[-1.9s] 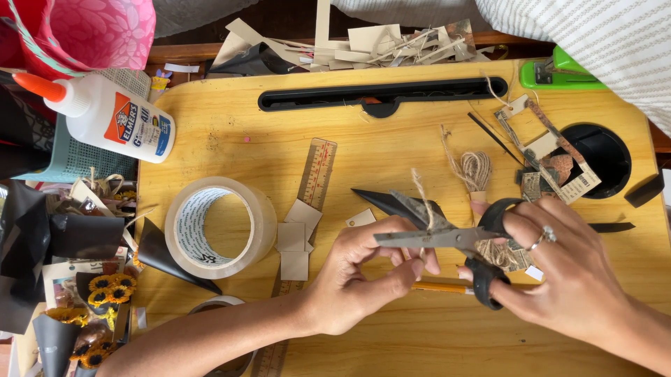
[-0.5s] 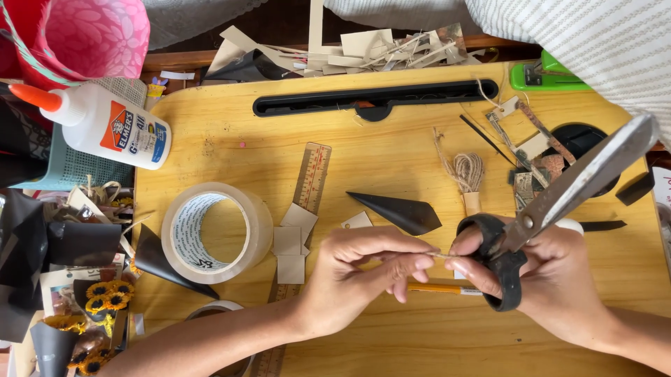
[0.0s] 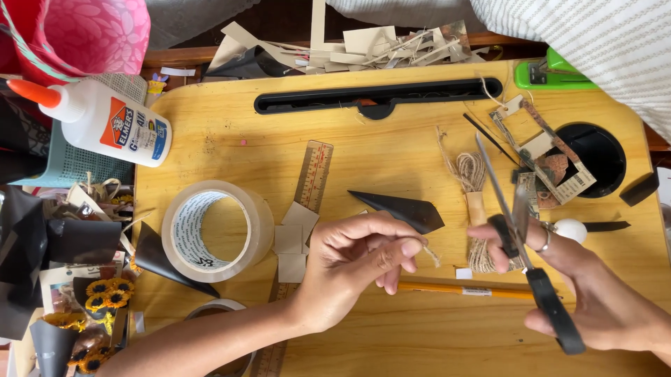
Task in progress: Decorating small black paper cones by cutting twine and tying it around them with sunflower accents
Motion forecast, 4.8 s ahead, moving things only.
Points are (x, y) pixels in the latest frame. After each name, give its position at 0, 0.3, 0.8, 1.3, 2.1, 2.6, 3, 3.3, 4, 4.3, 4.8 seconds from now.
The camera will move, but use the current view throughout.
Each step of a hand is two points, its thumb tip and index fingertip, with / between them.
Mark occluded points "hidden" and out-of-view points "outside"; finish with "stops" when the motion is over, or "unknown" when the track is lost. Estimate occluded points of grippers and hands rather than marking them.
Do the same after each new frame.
black-handled scissors: (520, 246) (498, 272) (472, 275) (480, 266) (478, 272) (492, 271) (497, 282) (491, 283) (517, 277) (519, 271) (498, 276)
short piece of twine: (424, 247) (425, 253) (424, 257) hidden hidden (430, 274) (438, 274) (438, 274) (437, 272) (423, 253) (423, 252)
left hand: (409, 247)/(418, 244) (412, 251)/(424, 260) (416, 257)/(423, 255) (408, 258)/(417, 250) (418, 265)/(427, 264) (421, 277)/(430, 271) (426, 282)/(437, 270) (417, 275)/(432, 279) (419, 274)/(433, 268) (411, 259)/(424, 259) (410, 259)/(422, 254)
right hand: (523, 316)/(473, 231) (492, 311)/(502, 234) (471, 303)/(480, 236) (502, 275)/(488, 235) (500, 288)/(492, 239) (495, 296)/(489, 244) (506, 308)/(503, 243) (520, 298)/(504, 241) (524, 315)/(508, 242) (515, 299)/(518, 228) (496, 302)/(506, 244)

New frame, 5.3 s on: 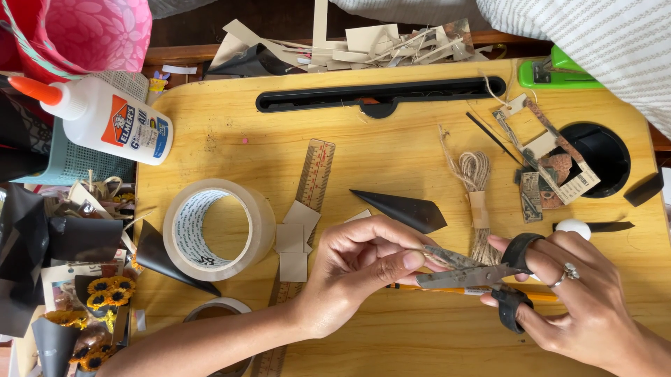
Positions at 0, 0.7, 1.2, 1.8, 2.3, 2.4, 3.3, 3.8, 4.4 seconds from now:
black-handled scissors: (486, 274) (509, 267) (502, 293) (502, 290) (523, 280) (602, 246) (510, 247) (487, 156) (456, 139)
short piece of twine: (424, 253) (429, 259) (393, 279) (394, 280) (402, 276) (430, 243) (390, 201) (325, 183) (302, 122)
left hand: (417, 261)/(424, 255) (415, 264)/(424, 262) (430, 283)/(432, 278) (429, 293)/(435, 284) (431, 287)/(438, 279) (415, 250)/(424, 245) (388, 212)/(408, 217) (322, 185)/(347, 185) (308, 118)/(313, 117)
right hand: (489, 291)/(496, 241) (495, 292)/(504, 237) (508, 315)/(503, 248) (534, 295)/(510, 243) (529, 306)/(514, 245) (559, 316)/(529, 236) (461, 283)/(460, 268) (487, 197)/(498, 154) (495, 178)/(498, 133)

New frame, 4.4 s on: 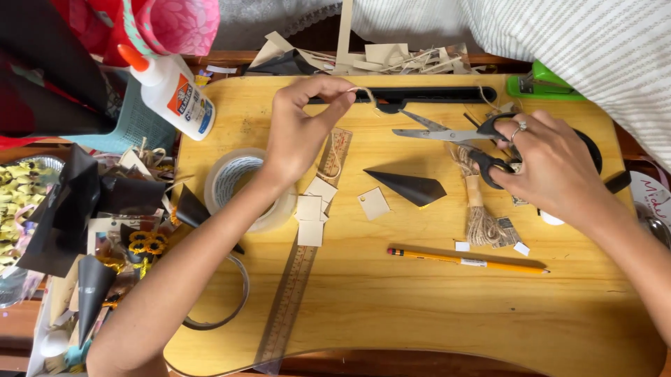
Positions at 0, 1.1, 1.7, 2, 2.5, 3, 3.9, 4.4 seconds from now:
black-handled scissors: (463, 136) (477, 106) (477, 142) (482, 156) (465, 164) (445, 164) (436, 148) (436, 148)
short piece of twine: (352, 91) (338, 143) (319, 136) (319, 136) (319, 136) (319, 136) (332, 137) (406, 187)
black paper cone with sunflowers: (412, 187) (412, 187) (424, 191) (414, 161) (402, 171) (413, 211) (409, 191) (409, 191)
bundle of twine with paper band: (473, 191) (473, 191) (473, 191) (498, 212) (496, 211) (507, 172) (502, 155) (502, 155)
left hand: (352, 95)/(356, 94) (354, 153)/(357, 135) (412, 202)/(424, 183) (417, 176)/(427, 161) (411, 207)/(414, 188) (436, 229)/(382, 221) (353, 179)/(347, 187) (396, 213)/(402, 188)
right hand: (495, 170)/(499, 132) (517, 129)/(525, 96) (474, 180)/(471, 164) (503, 188)/(503, 163) (488, 195)/(498, 170) (465, 191)/(475, 170) (461, 217)/(410, 194) (424, 191)/(410, 174)

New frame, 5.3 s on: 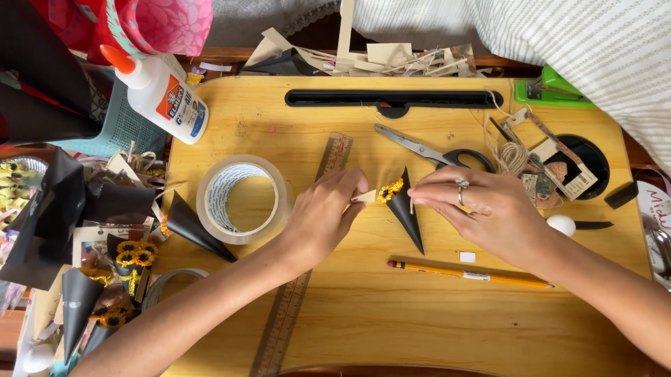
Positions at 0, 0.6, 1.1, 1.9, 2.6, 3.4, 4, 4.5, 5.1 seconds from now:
short piece of twine: (412, 201) (418, 198) (409, 199) (403, 216) (440, 241) (439, 189) (422, 212) (419, 226) (411, 232)
small beige paper tag with hole: (365, 197) (411, 222) (407, 212) (417, 221) (404, 219) (403, 215) (397, 247) (395, 251) (398, 245)
left hand: (357, 203)/(355, 198) (393, 221)/(395, 227) (394, 218)/(399, 199) (396, 222)/(402, 197) (395, 206)/(386, 200) (397, 211)/(402, 199) (392, 243)/(389, 236) (393, 242)/(397, 239) (389, 246)/(403, 239)
right hand: (425, 203)/(412, 196) (424, 198)/(419, 192) (418, 195)/(419, 191) (417, 218)/(407, 211) (406, 208)/(398, 200) (521, 175)/(516, 156) (483, 199)/(471, 183) (457, 231)/(447, 204) (425, 232)/(416, 226)

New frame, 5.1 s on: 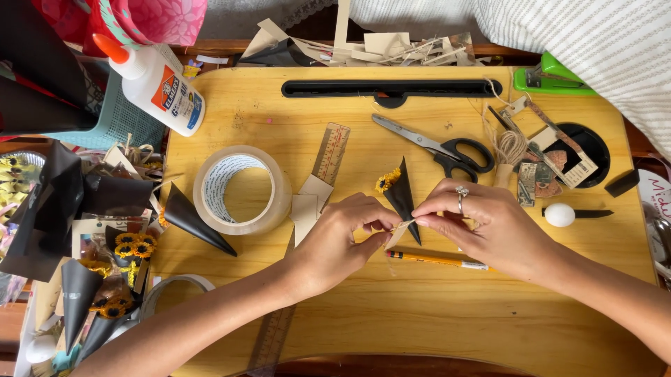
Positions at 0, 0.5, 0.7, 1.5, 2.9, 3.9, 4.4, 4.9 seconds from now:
short piece of twine: (409, 222) (420, 231) (417, 209) (423, 190) (417, 201) (432, 248) (413, 247) (420, 252)
black paper cone with sunflowers: (402, 196) (402, 196) (402, 196) (419, 184) (433, 189) (435, 207) stops
small beige paper tag with hole: (396, 236) (403, 227) (402, 225) (406, 205) (425, 215) (412, 251) (390, 243) (386, 240)
left hand: (387, 237)/(402, 229) (400, 235)/(403, 236) (392, 227)/(403, 226) (399, 199)/(398, 188) (409, 207)/(409, 201) (404, 241)/(407, 233) (385, 230)/(388, 229) (385, 224)/(387, 227)
right hand: (423, 222)/(414, 217) (442, 222)/(446, 222) (433, 204)/(441, 207) (440, 185)/(440, 181) (440, 202)/(436, 157) (445, 212)/(429, 174) (446, 223)/(429, 186) (449, 219)/(429, 178)

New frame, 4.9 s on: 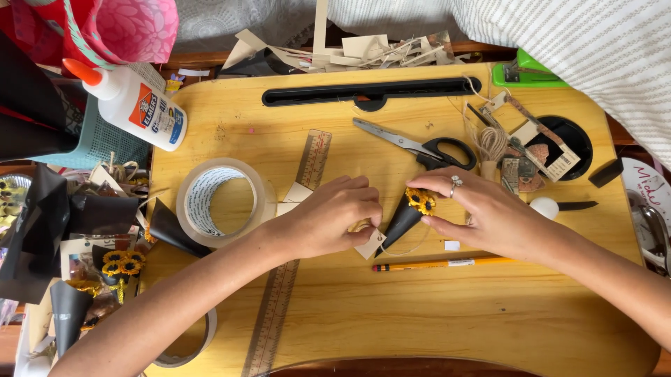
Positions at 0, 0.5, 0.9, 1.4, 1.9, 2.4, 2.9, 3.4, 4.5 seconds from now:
short piece of twine: (403, 253) (404, 239) (388, 213) (395, 192) (390, 205) (394, 200) (405, 206) (394, 189) (367, 198)
black paper cone with sunflowers: (406, 215) (391, 204) (391, 204) (389, 205) (400, 200) (404, 195) (405, 196) (381, 170) (384, 135)
small beige paper tag with hole: (369, 243) (372, 235) (372, 226) (386, 210) (402, 221) (415, 213) (414, 220) (396, 205) (355, 203)
left hand: (367, 228)/(369, 230) (372, 220)/(375, 222) (359, 220)/(373, 215) (367, 206)/(377, 205) (388, 215)/(385, 199) (398, 212)/(388, 198) (396, 221)/(392, 205) (384, 204)/(379, 192) (349, 192)/(354, 188)
right hand: (428, 220)/(406, 180) (428, 235)/(419, 222) (428, 211)/(418, 206) (414, 187)/(403, 174) (428, 183)/(421, 169) (423, 186)/(423, 171) (414, 191)/(414, 176) (423, 178)/(404, 187) (418, 120)/(401, 117)

